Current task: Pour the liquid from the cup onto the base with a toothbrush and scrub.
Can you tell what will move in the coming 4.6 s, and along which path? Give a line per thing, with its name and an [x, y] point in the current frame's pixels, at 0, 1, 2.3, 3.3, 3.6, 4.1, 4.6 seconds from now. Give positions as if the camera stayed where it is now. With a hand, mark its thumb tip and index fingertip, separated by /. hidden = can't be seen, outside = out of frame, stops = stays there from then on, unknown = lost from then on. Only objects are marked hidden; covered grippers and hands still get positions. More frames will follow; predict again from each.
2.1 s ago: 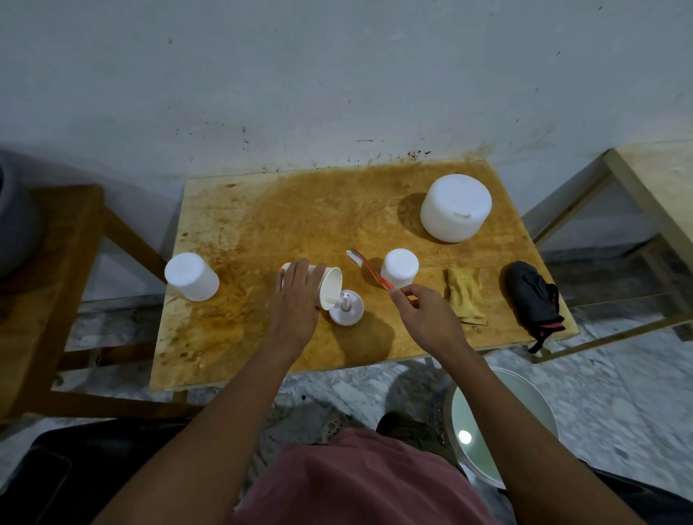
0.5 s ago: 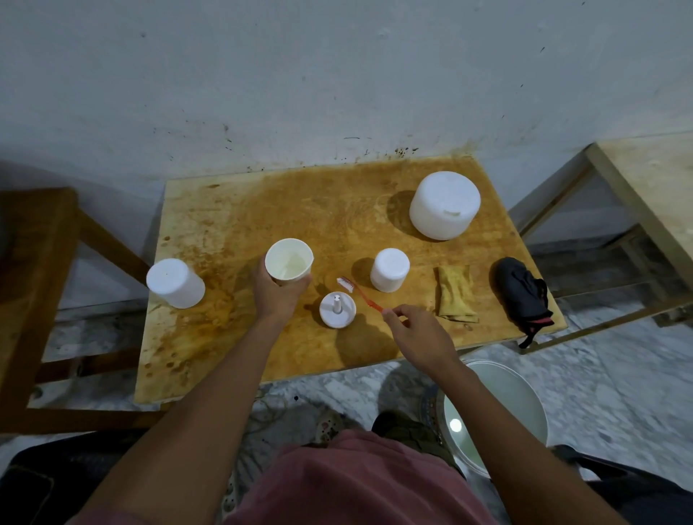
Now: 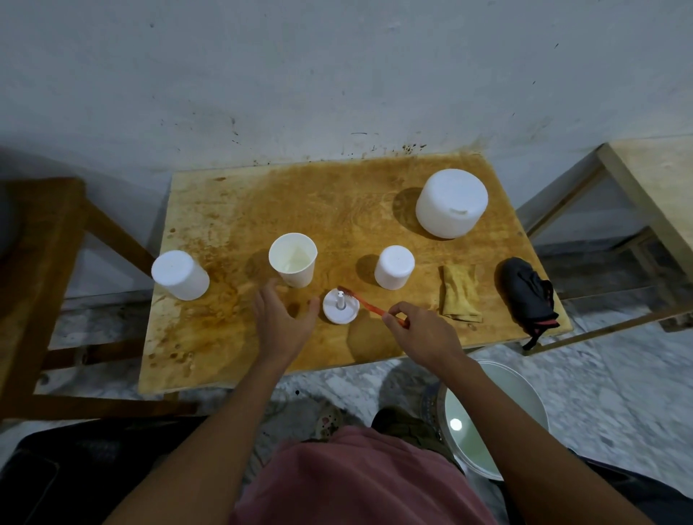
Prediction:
orange toothbrush: [371, 307] [377, 306] [372, 314] [373, 319] [361, 318] [380, 314] [371, 295]
left hand: [319, 298]/[278, 279] [352, 316]/[334, 289] [353, 314]/[334, 289] [353, 314]/[332, 287] [350, 313]/[331, 285] [353, 315]/[333, 288] [349, 316]/[336, 289]
right hand: [385, 310]/[387, 313] [389, 312]/[387, 305] [385, 319]/[383, 320] [388, 324]/[393, 330] [372, 319]/[377, 321] [393, 317]/[395, 318] [379, 293]/[382, 290]

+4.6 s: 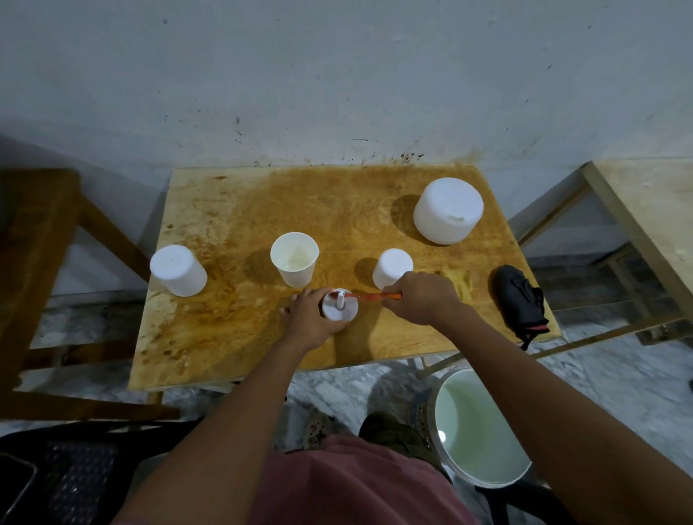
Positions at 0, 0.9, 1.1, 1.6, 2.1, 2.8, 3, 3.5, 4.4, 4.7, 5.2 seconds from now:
orange toothbrush: [370, 296] [378, 303] [372, 305] [363, 325] [359, 315] [357, 315] [360, 318] [355, 321] [358, 323] stops
left hand: [348, 317]/[335, 289] [349, 320]/[334, 288] [349, 319]/[335, 288] [352, 315]/[332, 290] [352, 318]/[328, 292] [352, 318]/[329, 293] [351, 318]/[329, 293] [353, 318]/[329, 302] stops
right hand: [379, 294]/[381, 291] [395, 305]/[395, 304] [384, 309]/[385, 306] [371, 337]/[372, 361] [371, 331]/[358, 334] [371, 336]/[361, 343] [372, 335]/[367, 327] [371, 340]/[369, 321] [373, 341]/[369, 329] [373, 339]/[368, 327] [374, 331]/[377, 364]

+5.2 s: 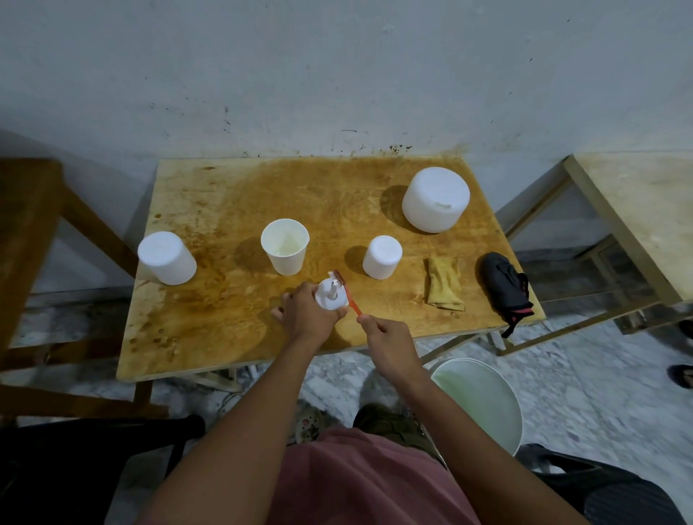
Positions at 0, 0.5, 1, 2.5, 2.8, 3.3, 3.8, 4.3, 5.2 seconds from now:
orange toothbrush: [351, 301] [352, 301] [367, 307] [369, 297] [366, 297] [355, 305] [354, 306] [351, 306] [349, 314]
right hand: [365, 313]/[368, 345] [368, 316]/[364, 336] [383, 312]/[385, 316] [381, 295]/[381, 298] [375, 296]/[376, 298] [367, 319]/[371, 345] [363, 324]/[383, 355] [364, 318]/[360, 312] [363, 325]/[364, 320]

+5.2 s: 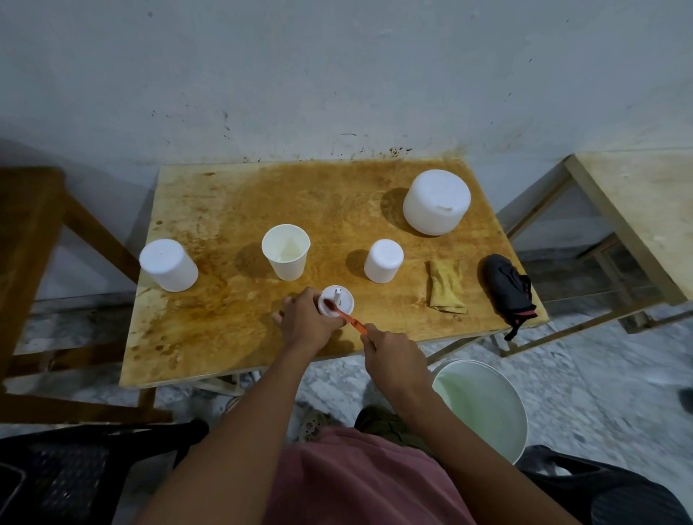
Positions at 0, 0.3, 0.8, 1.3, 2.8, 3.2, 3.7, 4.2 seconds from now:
orange toothbrush: [351, 319] [357, 323] [358, 310] [358, 316] [340, 256] [307, 254] [298, 251] [305, 248]
right hand: [365, 330]/[366, 325] [370, 332]/[370, 331] [372, 320]/[365, 337] [374, 329]/[374, 350] [359, 268]/[364, 276] [324, 249]/[332, 253] [305, 241]/[310, 234] [306, 236]/[311, 228]

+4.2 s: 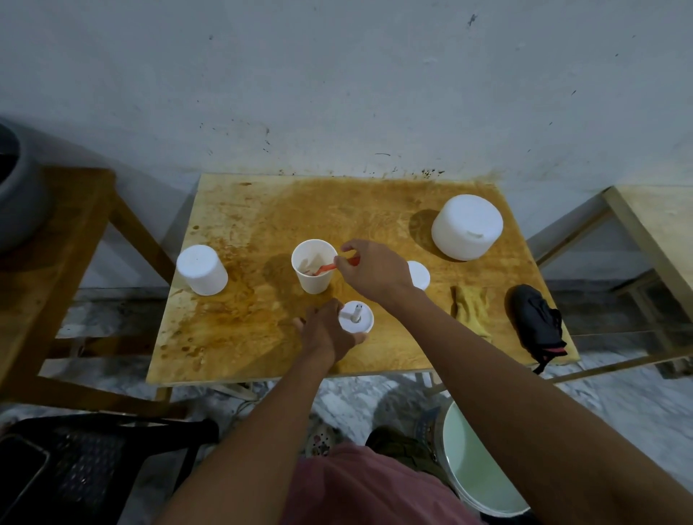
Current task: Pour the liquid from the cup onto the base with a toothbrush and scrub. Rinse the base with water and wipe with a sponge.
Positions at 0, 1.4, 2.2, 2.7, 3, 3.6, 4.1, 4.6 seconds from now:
round white base with stem: [355, 317] [378, 333] [510, 457] [512, 452] [504, 444] [506, 437] [509, 436] [516, 431]
left hand: [368, 330]/[344, 311] [387, 351]/[376, 311] [509, 484]/[515, 442] [478, 439]/[467, 413] [455, 436]/[448, 419] [441, 431]/[446, 427] [440, 429]/[444, 416] [441, 430]/[444, 415]
right hand: [336, 254]/[341, 245] [394, 329]/[386, 328] [521, 461]/[510, 455] [519, 458]/[518, 453] [510, 451]/[509, 444] [505, 443]/[512, 433] [507, 446]/[516, 435] [516, 439]/[523, 429]

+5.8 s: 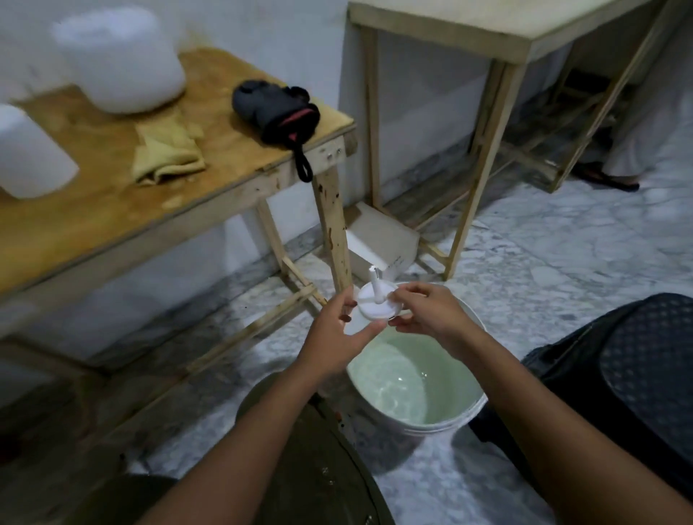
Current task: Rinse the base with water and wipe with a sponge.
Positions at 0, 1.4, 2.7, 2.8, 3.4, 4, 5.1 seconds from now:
round white base with stem: [379, 300] outside outside outside outside outside outside
yellow sponge cloth: [167, 148] [157, 137] [25, 213] [28, 214] [23, 210] [1, 215] [15, 232]
left hand: [386, 321]/[363, 290] [1, 228]/outside [1, 237]/outside outside outside outside outside
right hand: [390, 296]/[389, 295] [139, 146]/[154, 133] outside/[3, 226] outside outside outside outside

